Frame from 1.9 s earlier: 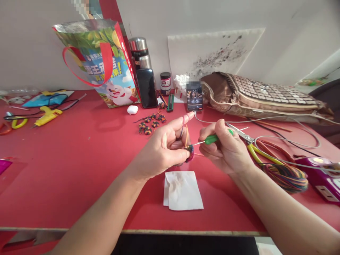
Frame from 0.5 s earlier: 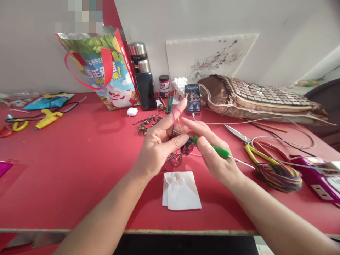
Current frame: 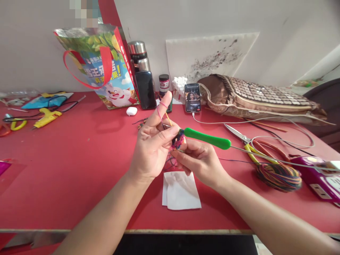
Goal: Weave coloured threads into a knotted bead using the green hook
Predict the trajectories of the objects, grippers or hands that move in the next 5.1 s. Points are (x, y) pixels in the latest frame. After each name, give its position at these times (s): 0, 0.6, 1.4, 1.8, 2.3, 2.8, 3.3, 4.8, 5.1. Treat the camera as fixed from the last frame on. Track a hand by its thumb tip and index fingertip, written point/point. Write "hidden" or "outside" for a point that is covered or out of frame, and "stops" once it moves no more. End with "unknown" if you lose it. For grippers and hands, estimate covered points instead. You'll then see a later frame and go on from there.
green-handled crochet hook: (207, 139) (208, 146) (214, 135) (212, 140) (219, 138) (220, 139) (228, 140) (238, 145) (237, 146)
multicoloured woven thread bead with trailing thread: (179, 140) (183, 144) (193, 139) (189, 147) (189, 149) (189, 149) (191, 154) stops
left hand: (180, 125)/(176, 96) (189, 131)/(187, 111) (196, 137)/(193, 132) (191, 144)/(195, 145) (189, 151)/(192, 152) (190, 153)/(208, 128) (190, 159)/(197, 153) (189, 161)/(212, 132) (188, 161)/(212, 132)
right hand: (168, 154)/(176, 159) (203, 160)/(195, 124) (208, 125)/(199, 133) (206, 128)/(199, 139) (209, 129)/(204, 140) (209, 130)/(203, 140) (214, 133)/(210, 143) (208, 143)/(213, 152) (207, 142)/(213, 152)

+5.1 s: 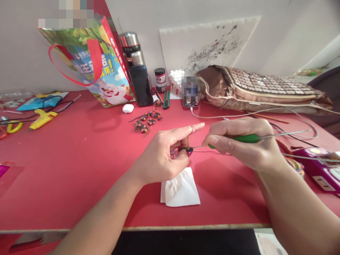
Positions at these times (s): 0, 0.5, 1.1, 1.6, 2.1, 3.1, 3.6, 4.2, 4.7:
green-handled crochet hook: (235, 141) (234, 137) (217, 150) (210, 138) (216, 141) (229, 140) (218, 151) (198, 150) (192, 152)
multicoloured woven thread bead with trailing thread: (188, 151) (187, 149) (181, 139) (185, 142) (189, 152) (182, 144) (181, 136) (176, 131) (173, 129)
left hand: (185, 158)/(209, 127) (188, 155)/(206, 118) (187, 137)/(191, 108) (194, 144)/(199, 110) (198, 161)/(215, 125) (189, 152)/(199, 121) (194, 136)/(190, 112) (180, 130)/(177, 106) (179, 126)/(179, 111)
right hand: (204, 138)/(210, 148) (210, 130)/(211, 142) (201, 143)/(190, 140) (211, 119)/(190, 136) (209, 117)/(205, 146) (211, 117)/(203, 142) (190, 142)/(182, 143) (186, 145)/(175, 135) (180, 142)/(174, 134)

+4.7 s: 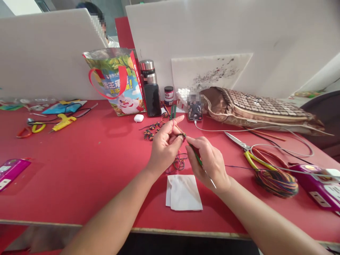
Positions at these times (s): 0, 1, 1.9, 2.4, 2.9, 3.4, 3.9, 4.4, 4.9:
green-handled crochet hook: (198, 157) (216, 146) (215, 141) (213, 145) (210, 141) (207, 142) (206, 139) stops
multicoloured woven thread bead with trailing thread: (181, 137) (184, 140) (189, 145) (191, 146) (191, 139) (188, 141) (189, 139) stops
left hand: (187, 135)/(187, 123) (184, 141)/(187, 145) (190, 145)/(197, 127) (196, 146)/(194, 130) (197, 142)/(193, 124) (196, 143)/(189, 123) (193, 137)/(189, 123) (196, 138)/(188, 120) (195, 139)/(187, 120)
right hand: (187, 148)/(183, 141) (204, 141)/(202, 146) (208, 137)/(210, 141) (204, 140)/(205, 147) (202, 137)/(198, 138) (200, 136)/(197, 139) (200, 132)/(197, 133) (200, 136)/(196, 135) (203, 131)/(196, 132)

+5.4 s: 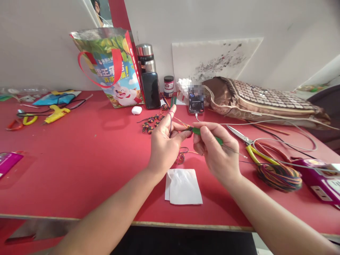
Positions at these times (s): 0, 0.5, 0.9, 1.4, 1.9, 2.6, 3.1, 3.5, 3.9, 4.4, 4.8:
green-handled crochet hook: (207, 136) (209, 138) (211, 136) (211, 136) (210, 135) (212, 136) (209, 138) (215, 133) stops
left hand: (196, 131)/(180, 105) (200, 134)/(183, 105) (194, 131)/(183, 106) (191, 125)/(180, 107) (197, 133)/(188, 110) (200, 133)/(187, 107) (192, 126)/(184, 105) (195, 128)/(185, 107) (194, 124)/(182, 104) (191, 123)/(177, 104) (190, 121)/(177, 102)
right hand: (200, 127)/(194, 128) (204, 132)/(196, 124) (206, 130)/(199, 126) (205, 130)/(199, 126) (204, 128)/(197, 125) (207, 128)/(198, 126) (203, 133)/(195, 129) (211, 127)/(201, 126) (207, 127)/(199, 125) stops

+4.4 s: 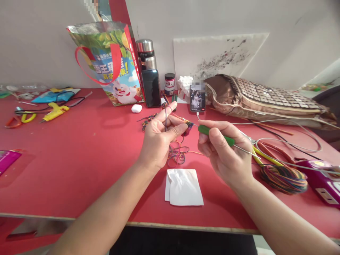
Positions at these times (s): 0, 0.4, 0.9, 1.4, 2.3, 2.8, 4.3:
green-handled crochet hook: (216, 135) (217, 135) (219, 136) (228, 135) (217, 129) (220, 130) (241, 133)
multicoloured woven thread bead with trailing thread: (188, 128) (186, 127) (184, 126) (185, 131) (190, 128) (189, 128) (194, 142)
left hand: (192, 122)/(178, 102) (192, 120)/(178, 100) (192, 121)/(180, 101) (191, 125)/(188, 107) (196, 123)/(187, 102) (194, 125)/(184, 101) (199, 136)/(202, 112)
right hand: (211, 130)/(203, 124) (210, 128)/(203, 125) (211, 129)/(204, 125) (218, 129)/(211, 128) (218, 119)/(207, 121) (216, 121)/(207, 122) (231, 127)/(222, 132)

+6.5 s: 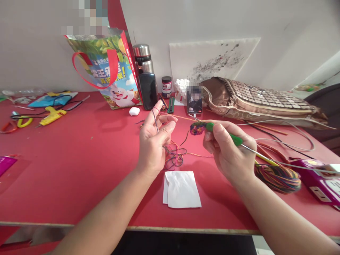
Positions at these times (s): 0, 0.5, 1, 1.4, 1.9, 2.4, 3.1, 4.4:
green-handled crochet hook: (223, 133) (212, 140) (213, 143) (218, 147) (215, 153) (209, 151) (188, 135) (212, 132)
multicoloured woven thread bead with trailing thread: (197, 128) (189, 133) (189, 133) (192, 136) (188, 140) (190, 139) (170, 126) (187, 130)
left hand: (178, 119)/(166, 101) (199, 134)/(178, 104) (194, 132)/(169, 95) (194, 129)/(177, 96) (184, 113)/(189, 117) (202, 133)/(191, 129) (180, 116)/(170, 110) (192, 128)/(184, 118)
right hand: (214, 124)/(205, 126) (204, 133)/(195, 128) (199, 137)/(193, 127) (201, 138)/(192, 130) (196, 142)/(187, 134) (191, 140)/(190, 123) (170, 147)/(182, 160) (210, 124)/(202, 125)

